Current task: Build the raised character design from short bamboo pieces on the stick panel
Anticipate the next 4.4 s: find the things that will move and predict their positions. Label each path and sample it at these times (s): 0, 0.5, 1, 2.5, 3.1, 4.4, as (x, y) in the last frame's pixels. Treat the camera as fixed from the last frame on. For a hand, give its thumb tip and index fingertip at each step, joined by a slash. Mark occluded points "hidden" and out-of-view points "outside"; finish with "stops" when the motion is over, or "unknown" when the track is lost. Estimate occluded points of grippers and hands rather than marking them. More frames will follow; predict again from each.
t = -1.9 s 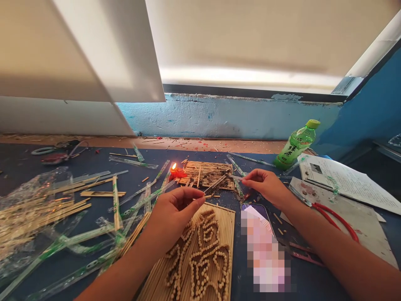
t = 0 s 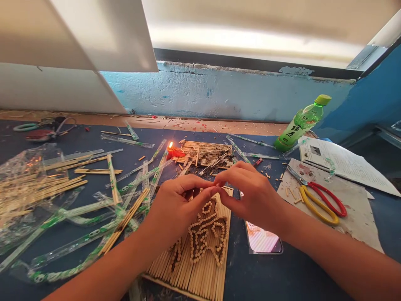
short bamboo piece: (216, 186) (236, 192) (217, 243) hidden hidden hidden
left hand: (217, 188)/(216, 190) (207, 179)/(206, 186) (207, 181)/(206, 189) (209, 185)/(208, 192) stops
right hand: (221, 186)/(217, 187) (245, 190)/(240, 188) (223, 242)/(223, 250) (216, 242)/(208, 249) (218, 241)/(211, 249) (221, 238)/(209, 246)

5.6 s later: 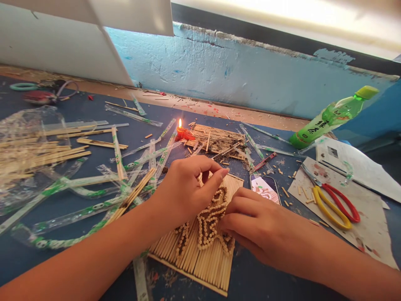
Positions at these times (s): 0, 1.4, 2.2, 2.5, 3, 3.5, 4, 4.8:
small translucent glue stick: hidden hidden hidden hidden hidden (237, 148) (241, 104) (190, 124)
short bamboo piece: hidden hidden hidden (251, 175) (221, 160) (216, 156) (211, 155) hidden
left hand: (226, 173)/(224, 180) (206, 151)/(203, 154) (217, 162)/(212, 164) (238, 181)/(237, 175) (223, 154)/(216, 162) (217, 149)/(209, 155) (214, 150)/(208, 152) (221, 174)/(224, 177)
right hand: (233, 229)/(222, 236) (269, 153)/(263, 152) (288, 189)/(288, 194) (259, 175)/(260, 175) (242, 148)/(240, 148) (243, 151)/(238, 150) (247, 111)/(240, 109) (192, 131)/(194, 127)

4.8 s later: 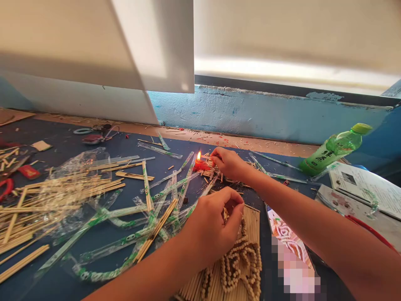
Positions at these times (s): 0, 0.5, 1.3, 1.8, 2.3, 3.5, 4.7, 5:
small translucent glue stick: (207, 156) (206, 157) (207, 156) (249, 165) (258, 183) (255, 181) hidden hidden
short bamboo piece: hidden hidden hidden (242, 195) (238, 187) (235, 187) (245, 202) (247, 204)
left hand: (241, 207)/(243, 209) (241, 207)/(243, 210) (242, 209)/(245, 212) (241, 195)/(237, 197) (239, 187)/(231, 187) (236, 184)/(230, 186) (240, 204)/(242, 204) (243, 209)/(247, 209)
right hand: (209, 162)/(210, 158) (208, 162)/(209, 158) (209, 161)/(209, 157) (253, 166)/(254, 172) (262, 191)/(261, 200) (259, 188)/(254, 194) (252, 199)/(247, 191) (250, 209)/(245, 206)

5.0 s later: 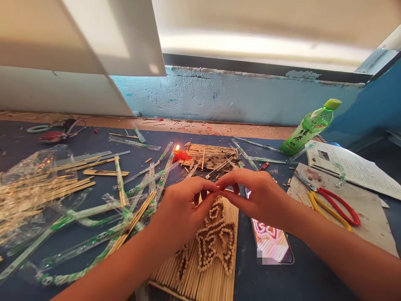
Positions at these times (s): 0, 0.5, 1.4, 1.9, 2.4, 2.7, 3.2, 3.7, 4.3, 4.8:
short bamboo piece: (221, 189) (222, 192) (221, 250) (230, 237) (236, 228) (231, 241) hidden hidden hidden hidden
right hand: (223, 193)/(217, 190) (226, 197)/(222, 192) (230, 254)/(221, 260) (241, 241)/(230, 243) (253, 231)/(246, 233) (241, 243)/(234, 252) (232, 259)/(229, 266) (229, 256)/(226, 263) (234, 253)/(224, 265) (233, 253)/(226, 262)

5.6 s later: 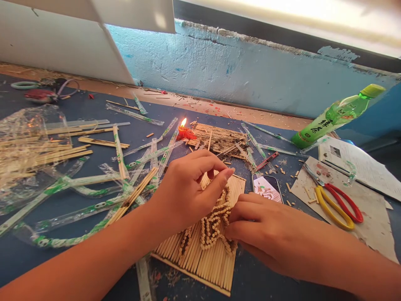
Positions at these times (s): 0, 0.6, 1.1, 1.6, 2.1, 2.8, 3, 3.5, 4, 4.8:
small translucent glue stick: hidden hidden hidden hidden hidden hidden hidden (238, 146) (228, 114) (193, 124)
short bamboo piece: hidden hidden hidden (298, 178) (226, 157) (184, 115) (183, 114) (186, 115) (179, 111) (174, 113)
left hand: (228, 172)/(229, 181) (228, 168)/(229, 176) (228, 169)/(228, 172) (233, 176)/(234, 178) (230, 165)/(229, 157) (184, 121)/(185, 114) (184, 122)/(185, 113) (187, 122)/(188, 117) (180, 119)/(179, 109) (178, 118)/(174, 113)
right hand: (239, 237)/(229, 244) (297, 194)/(286, 191) (321, 198)/(313, 198) (305, 186)/(301, 186) (230, 163)/(231, 160) (225, 151)/(221, 152) (229, 149)/(222, 152) (240, 152)/(244, 149) (234, 119)/(229, 121) (203, 126)/(199, 127)

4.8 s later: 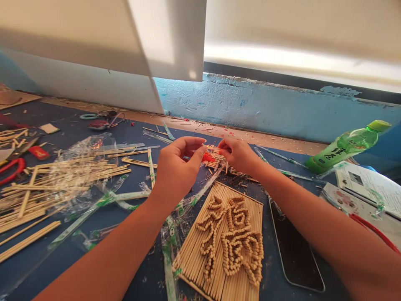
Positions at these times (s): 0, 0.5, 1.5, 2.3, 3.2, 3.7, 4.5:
small translucent glue stick: (214, 149) (214, 150) (212, 149) (222, 147) (262, 183) (260, 184) (259, 170)
short bamboo piece: (206, 145) (221, 160) (257, 196) (249, 185) (243, 176) (244, 178) (241, 174)
left hand: (209, 149)/(206, 144) (267, 224)/(280, 229) (255, 195)/(258, 198) (248, 183)/(244, 185) (244, 175)/(237, 180) (244, 175)/(238, 180) (242, 174)/(234, 175)
right hand: (223, 151)/(219, 152) (216, 153)/(217, 149) (216, 153)/(216, 148) (228, 149)/(227, 149) (273, 190)/(272, 190) (273, 192)/(270, 191) (267, 175)/(260, 176)

